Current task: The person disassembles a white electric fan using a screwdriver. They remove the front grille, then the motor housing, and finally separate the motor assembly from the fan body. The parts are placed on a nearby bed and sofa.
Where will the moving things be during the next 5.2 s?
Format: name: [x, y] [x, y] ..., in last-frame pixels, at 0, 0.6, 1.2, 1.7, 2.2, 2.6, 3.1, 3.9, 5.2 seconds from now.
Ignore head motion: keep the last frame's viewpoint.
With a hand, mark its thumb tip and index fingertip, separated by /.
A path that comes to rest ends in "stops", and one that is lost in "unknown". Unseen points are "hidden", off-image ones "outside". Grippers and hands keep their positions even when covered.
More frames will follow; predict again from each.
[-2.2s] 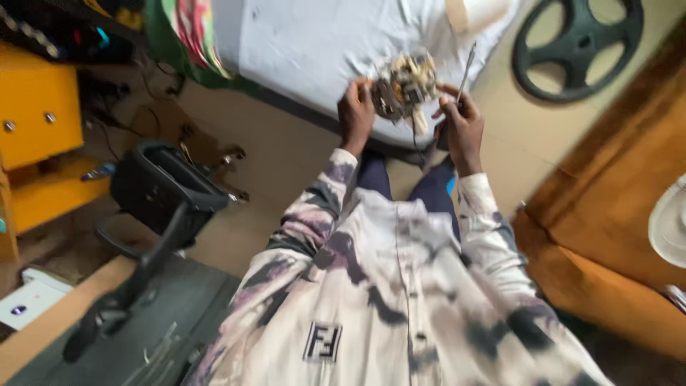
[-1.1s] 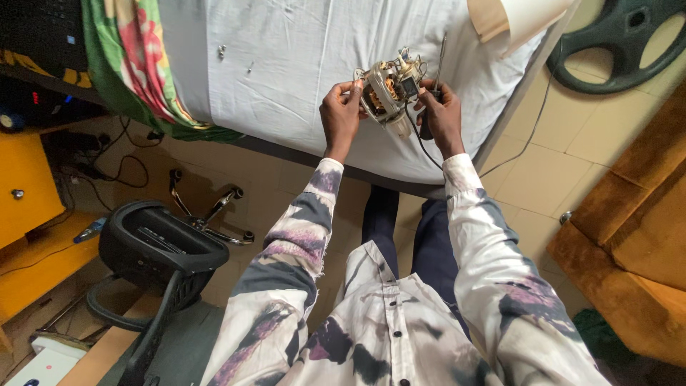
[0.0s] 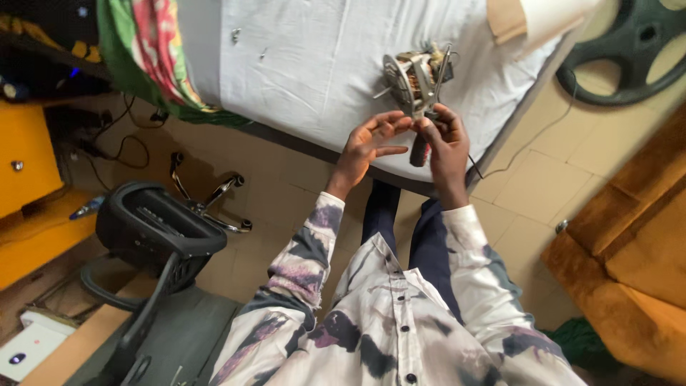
red and black screwdriver: [429, 118] [368, 109] [328, 92] [331, 92] [330, 95] [326, 88] [326, 88] [326, 88] hidden
white plastic motor housing: [536, 18] [536, 18] outside [307, 3] outside outside outside outside hidden
left hand: [386, 128]/[398, 115] [367, 124]/[365, 111] [331, 104]/[324, 94] [334, 122]/[322, 107] [332, 126]/[320, 110] [338, 137]/[331, 110] [474, 322]/[493, 270] outside outside
right hand: [428, 121]/[435, 106] [392, 104]/[392, 93] outside outside outside [543, 143]/[530, 134] outside/[619, 336] outside outside

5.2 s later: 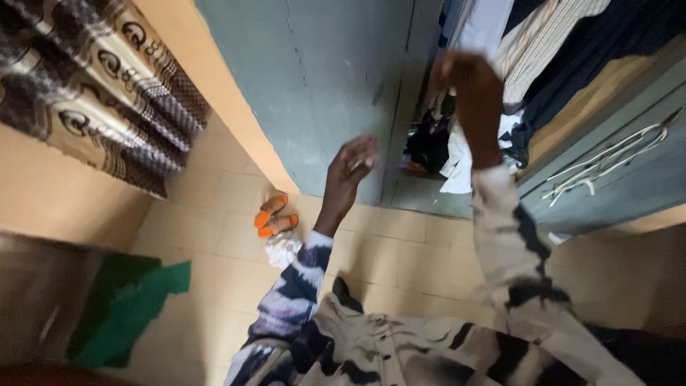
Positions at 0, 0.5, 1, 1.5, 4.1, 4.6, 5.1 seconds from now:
grey wooden wardrobe door: [316, 96] [316, 96] outside [298, 48] hidden [113, 122] [175, 102]
red-handled paintbrush: hidden hidden hidden hidden [337, 26] [333, 105] [362, 131]
left hand: [371, 165]/[367, 141] [399, 104]/[384, 70] [391, 108]/[376, 88] [367, 161]/[345, 149] unknown

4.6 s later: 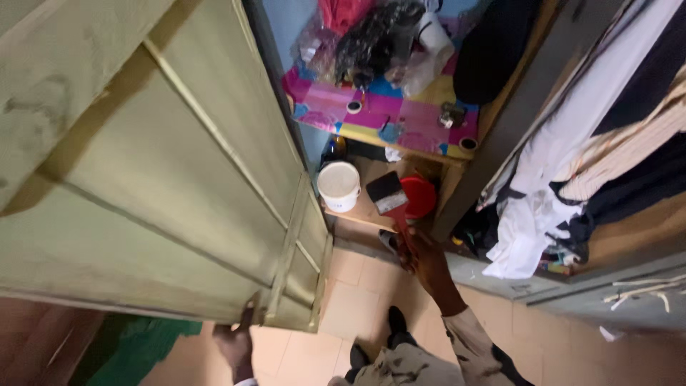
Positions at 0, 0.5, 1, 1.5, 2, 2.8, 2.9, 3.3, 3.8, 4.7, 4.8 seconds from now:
grey wooden wardrobe door: [161, 193] [225, 184] [358, 172] [391, 166] [426, 149] [440, 86] stops
red-handled paintbrush: [392, 204] [426, 245] [482, 260] [526, 277] [529, 260] [512, 255] [515, 256] [499, 277] [438, 335] outside outside
left hand: [250, 307]/[238, 303] [336, 315]/[318, 294] [427, 256]/[399, 241] [465, 188]/[442, 165] [563, 36]/[547, 23] [541, 24]/outside [543, 25]/outside [541, 142]/[548, 110] [411, 332]/[400, 311] outside outside
right hand: [414, 230]/[400, 235] [453, 271]/[434, 276] [520, 291]/[494, 292] [570, 307]/[536, 304] [566, 293]/[544, 299] [548, 279]/[524, 285] [552, 282]/[528, 288] [541, 302]/[512, 303] [484, 357]/[459, 361] outside outside

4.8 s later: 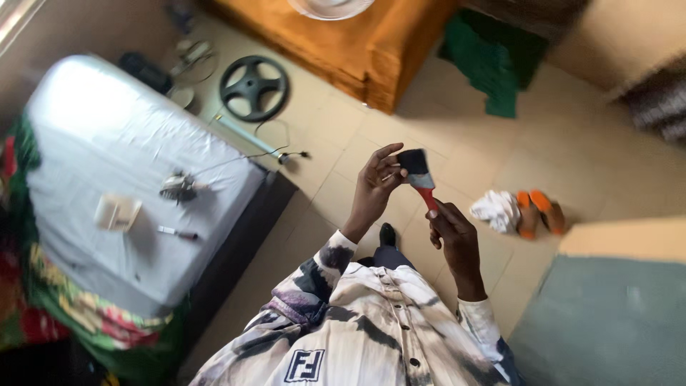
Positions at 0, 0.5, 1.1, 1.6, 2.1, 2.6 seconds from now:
red-handled paintbrush: [420, 180] [375, 134] [313, 177] [263, 183] [226, 180] [189, 144]
left hand: [404, 173]/[400, 146] [348, 147]/[343, 132] [295, 188]/[284, 179] [255, 202]/[248, 194] [191, 230]/[197, 217] [145, 224]/[168, 200]
right hand: [432, 212]/[426, 201] [397, 151]/[397, 136] [344, 175]/[335, 167] [296, 186]/[289, 179] [252, 183]/[248, 177] [215, 143]/[209, 142]

